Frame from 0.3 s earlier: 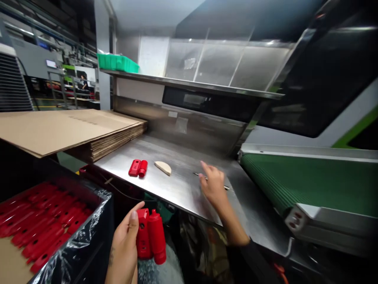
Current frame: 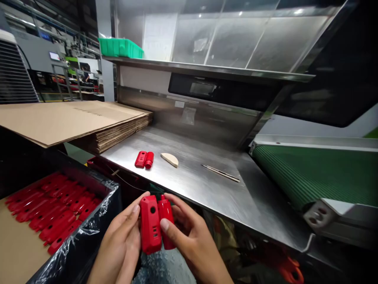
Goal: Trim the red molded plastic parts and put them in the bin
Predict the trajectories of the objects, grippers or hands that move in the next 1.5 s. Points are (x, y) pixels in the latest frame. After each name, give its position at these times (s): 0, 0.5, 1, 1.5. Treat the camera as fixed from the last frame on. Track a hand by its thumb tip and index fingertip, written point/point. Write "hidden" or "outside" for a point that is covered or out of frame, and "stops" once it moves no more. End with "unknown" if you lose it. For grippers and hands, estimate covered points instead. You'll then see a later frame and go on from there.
red molded plastic part: (157, 224) (155, 225) (152, 240) (141, 251)
left hand: (141, 201)/(145, 191) (134, 201)/(147, 194) (116, 215)/(137, 193) (120, 205)/(142, 197)
right hand: (162, 224)/(164, 199) (165, 214)/(153, 204) (168, 234)/(162, 202) (157, 258)/(138, 213)

